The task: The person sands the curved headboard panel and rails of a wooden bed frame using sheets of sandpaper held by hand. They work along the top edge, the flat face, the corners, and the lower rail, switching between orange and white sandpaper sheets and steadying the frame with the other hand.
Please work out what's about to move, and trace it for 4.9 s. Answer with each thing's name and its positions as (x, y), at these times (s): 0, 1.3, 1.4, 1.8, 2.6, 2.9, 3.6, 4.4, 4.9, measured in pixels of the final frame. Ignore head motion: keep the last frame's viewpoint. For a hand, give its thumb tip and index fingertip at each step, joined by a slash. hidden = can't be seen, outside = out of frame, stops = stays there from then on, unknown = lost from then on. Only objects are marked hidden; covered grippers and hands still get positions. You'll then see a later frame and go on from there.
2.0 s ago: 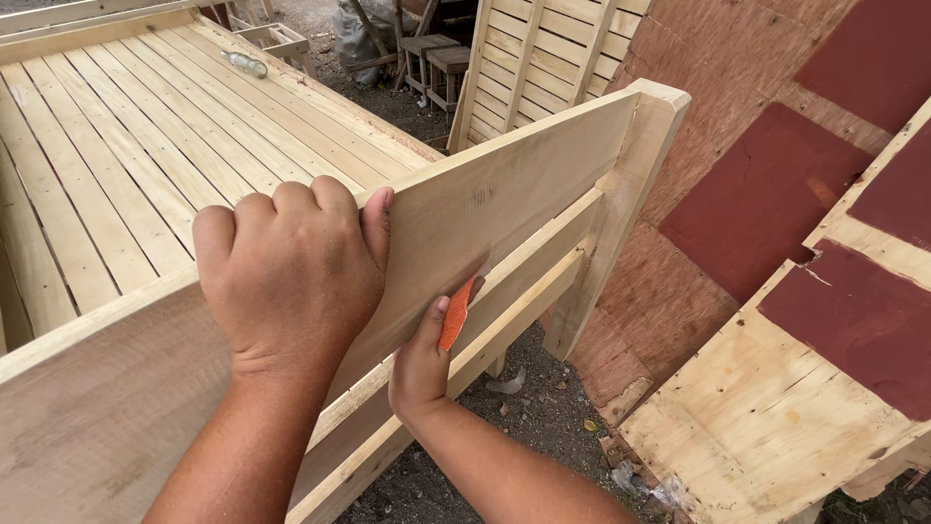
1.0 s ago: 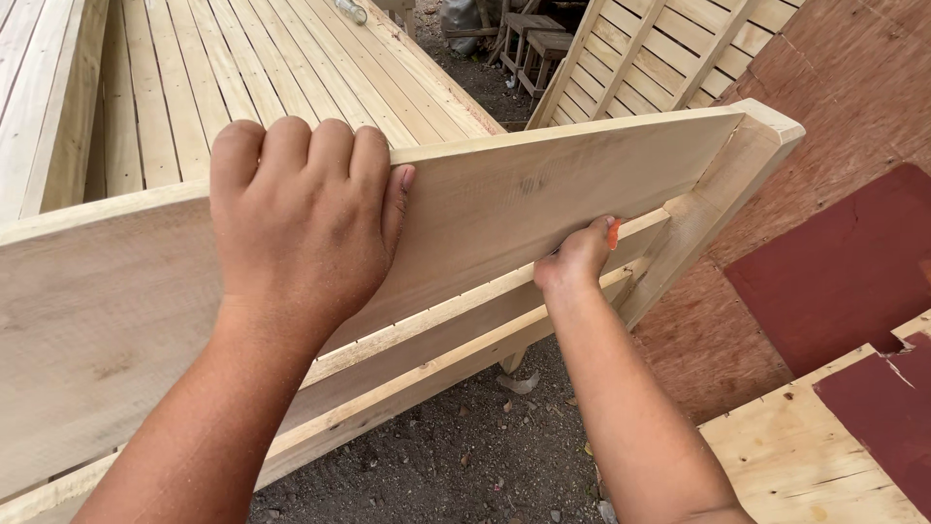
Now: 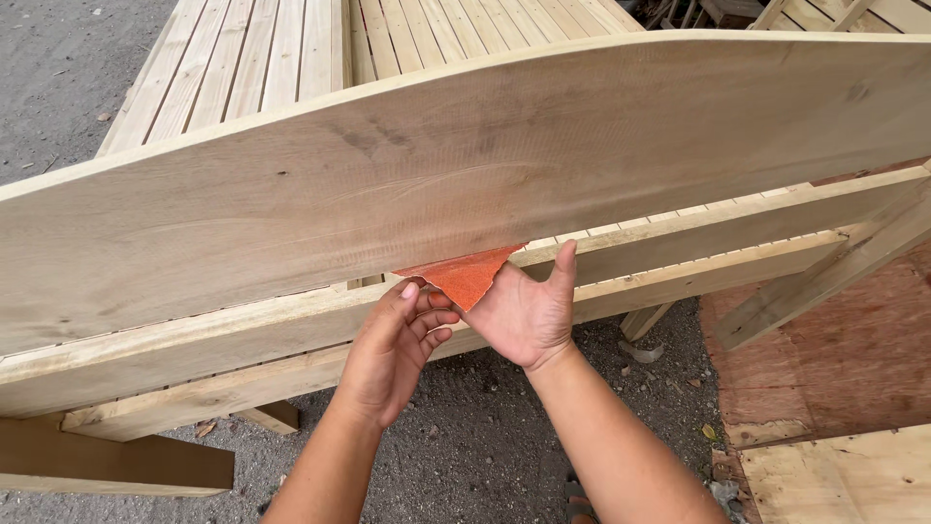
orange sandpaper sheet with white printed back: (465, 275) (770, 221) (736, 226) (480, 278) (67, 358) (75, 356) (162, 323) (151, 319) (61, 341)
left hand: (410, 291)/(432, 282) (753, 212)/(752, 216) (719, 220)/(721, 230) (456, 282)/(457, 260) outside/(20, 326) outside/(7, 328) (103, 339)/(128, 298) (160, 323)/(160, 296) (89, 340)/(104, 311)
right hand: (573, 252)/(461, 243) (790, 197)/(775, 175) (757, 207)/(741, 183) (502, 258)/(488, 231) (124, 347)/(116, 327) (161, 352)/(148, 324) (254, 320)/(232, 300) (403, 308)/(357, 284) (276, 280)/(270, 285)

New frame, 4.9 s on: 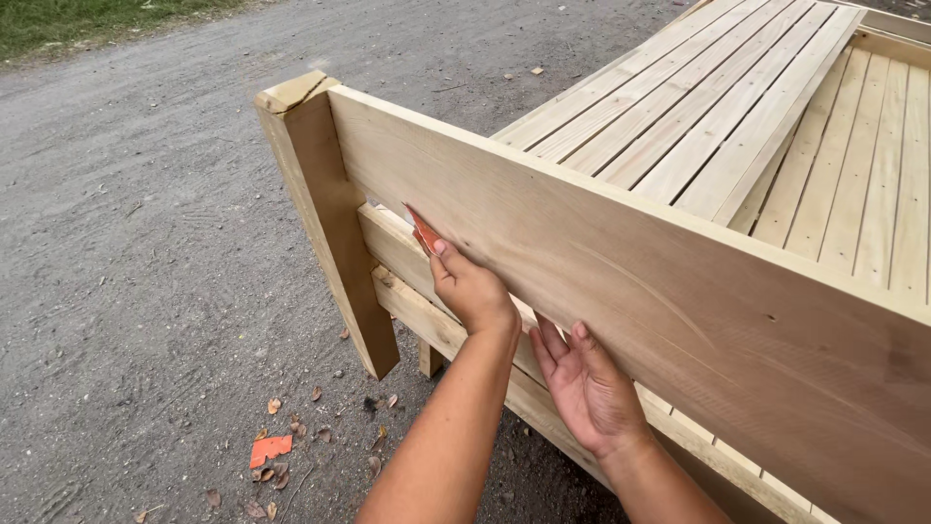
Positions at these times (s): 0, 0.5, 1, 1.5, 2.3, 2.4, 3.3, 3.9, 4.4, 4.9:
orange sandpaper sheet with white printed back: (426, 233) (366, 190) (359, 188) (367, 204) outside outside (397, 215) (491, 285) outside (775, 466)
left hand: (438, 247)/(457, 233) (380, 203)/(405, 198) (368, 198)/(388, 188) (373, 200)/(396, 198) (817, 475)/(840, 453) (829, 496)/(856, 475) (394, 203)/(401, 183) (504, 286)/(530, 264) outside (753, 451)/(767, 423)
right hand: (579, 323)/(568, 319) (575, 312)/(544, 316) (567, 309)/(529, 311) (551, 347)/(531, 327) outside outside (673, 459)/(651, 401) outside/(806, 490) outside outside

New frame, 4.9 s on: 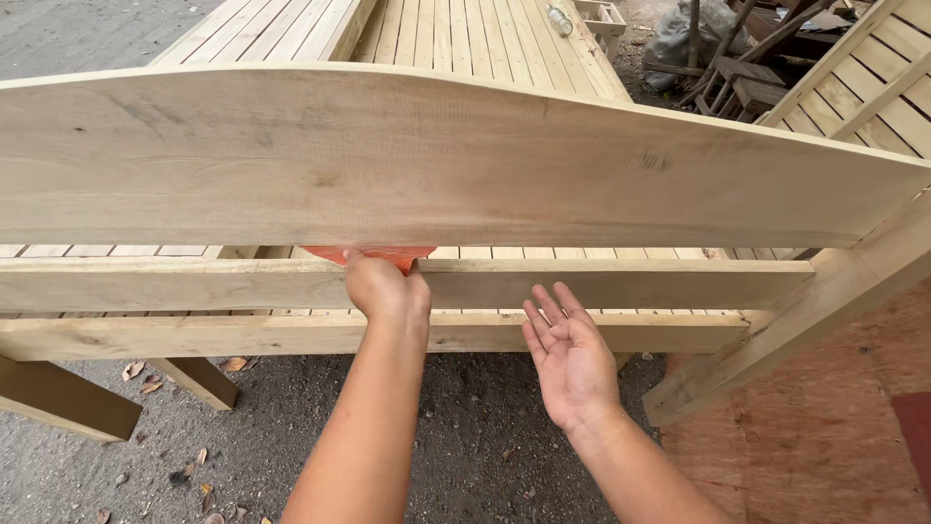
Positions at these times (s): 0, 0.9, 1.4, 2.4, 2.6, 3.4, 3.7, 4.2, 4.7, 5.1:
orange sandpaper sheet with white printed back: (375, 255) outside outside outside outside outside outside outside outside outside
left hand: (347, 252)/(362, 232) outside outside outside outside outside outside outside outside outside
right hand: (558, 328)/(556, 286) (246, 307)/(211, 277) (141, 235)/(87, 181) (12, 170)/outside (5, 164)/outside outside (12, 171)/outside (4, 169)/outside (16, 172)/outside (17, 175)/outside

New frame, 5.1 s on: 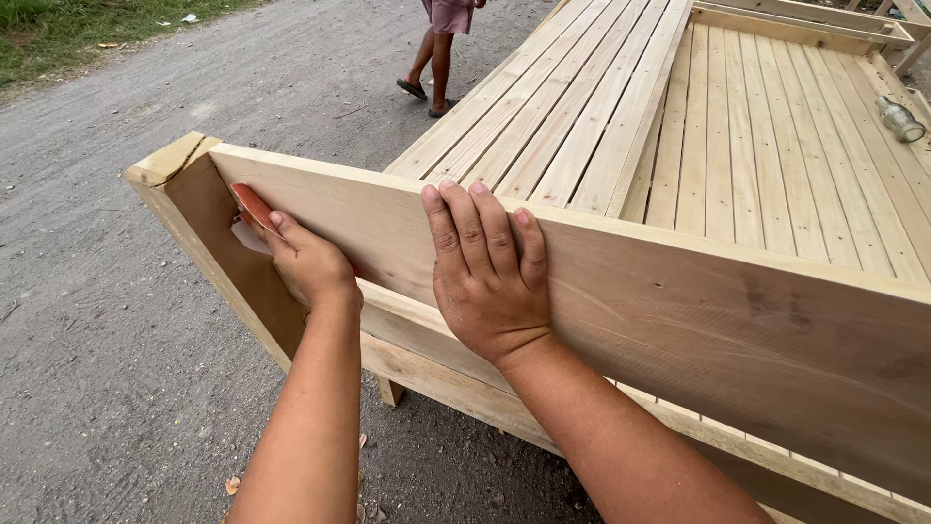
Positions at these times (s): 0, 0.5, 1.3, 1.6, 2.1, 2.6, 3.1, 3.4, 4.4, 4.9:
orange sandpaper sheet with white printed back: (255, 215) (262, 218) (247, 194) (360, 261) (343, 247) (346, 238) (336, 216) (453, 257) (438, 221) (468, 253)
left hand: (282, 218)/(259, 207) (273, 220)/(260, 221) (281, 204)/(250, 179) (412, 267)/(390, 226) (388, 247)/(364, 204) (388, 250)/(365, 209) (401, 230)/(363, 185) (632, 310)/(656, 261) (484, 272)/(510, 234) (487, 307)/(537, 290)
right hand: (450, 252)/(436, 188) (443, 254)/(436, 190) (441, 258)/(438, 191) (441, 259)/(437, 191) (443, 263)/(437, 191) (446, 262)/(438, 189) (506, 303)/(537, 251) (696, 349)/(826, 333) (526, 324)/(619, 287) (558, 364)/(646, 333)

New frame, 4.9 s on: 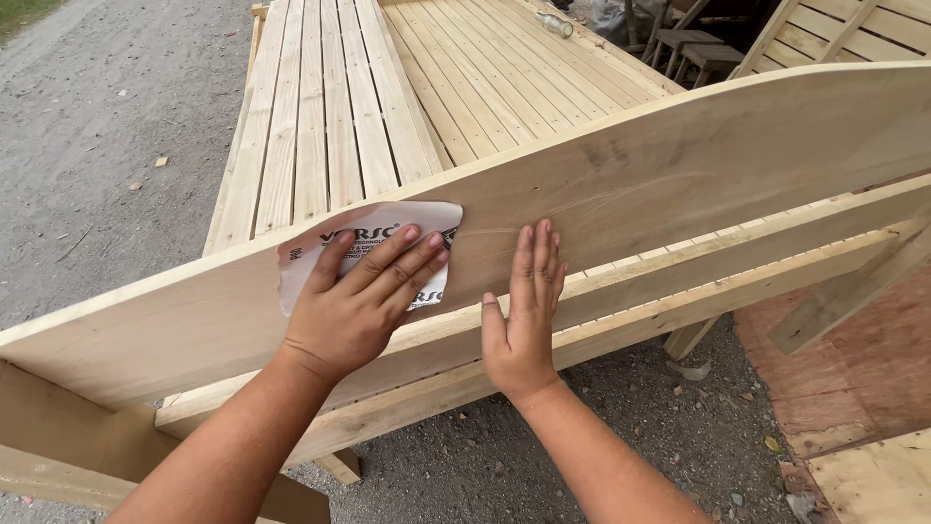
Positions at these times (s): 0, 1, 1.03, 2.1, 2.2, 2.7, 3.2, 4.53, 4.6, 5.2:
orange sandpaper sheet with white printed back: (367, 258) (293, 310) (269, 323) (530, 257) (461, 282) (358, 311) (642, 228) (634, 178) (667, 169) (425, 236)
left hand: (410, 290)/(440, 248) (319, 351)/(364, 312) (303, 358)/(351, 317) (550, 299)/(578, 261) (469, 323)/(507, 286) (380, 350)/(418, 316) (651, 283)/(675, 238) (653, 238)/(688, 183) (686, 228)/(723, 173) (460, 276)/(495, 238)
right hand: (488, 293)/(529, 226) (523, 266)/(548, 214) (521, 267)/(545, 214) (598, 283)/(613, 237) (555, 291)/(571, 243) (526, 295)/(536, 244) (651, 282)/(668, 235) (655, 258)/(688, 208) (683, 255)/(717, 206) (589, 265)/(608, 216)

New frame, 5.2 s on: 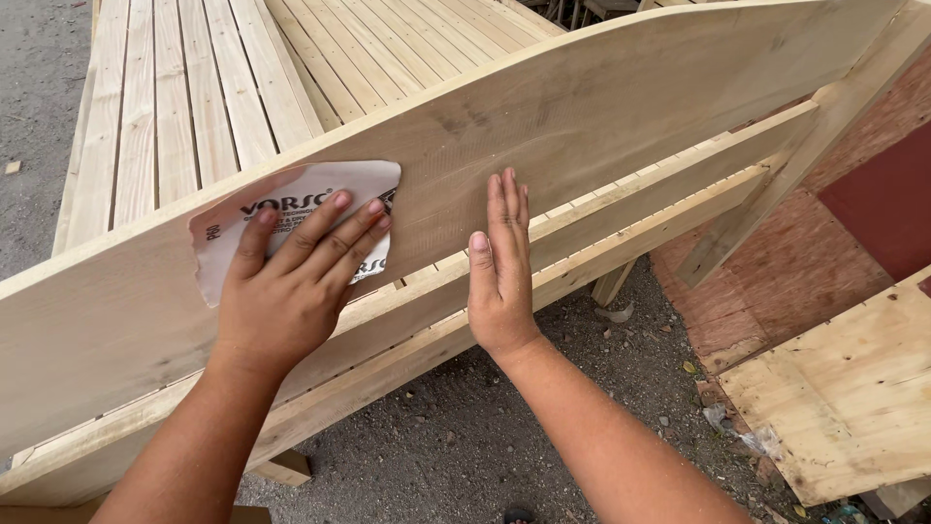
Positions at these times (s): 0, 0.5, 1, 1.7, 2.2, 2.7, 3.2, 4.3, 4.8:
orange sandpaper sheet with white printed back: (295, 226) (385, 171) (595, 78) (224, 228) (522, 80) (709, 31) (592, 84) (580, 165) (666, 141)
left hand: (346, 264)/(376, 218) (435, 216)/(456, 163) (625, 135)/(643, 83) (321, 268)/(339, 218) (564, 129)/(600, 64) (731, 86)/(766, 31) (628, 144)/(646, 97) (602, 213)/(625, 167) (678, 182)/(701, 142)
right hand: (479, 235)/(494, 181) (495, 221)/(506, 165) (628, 174)/(653, 126) (456, 197)/(468, 137) (619, 146)/(628, 97) (796, 124)/(801, 82) (655, 123)/(664, 71) (600, 214)/(638, 165) (715, 220)/(747, 183)

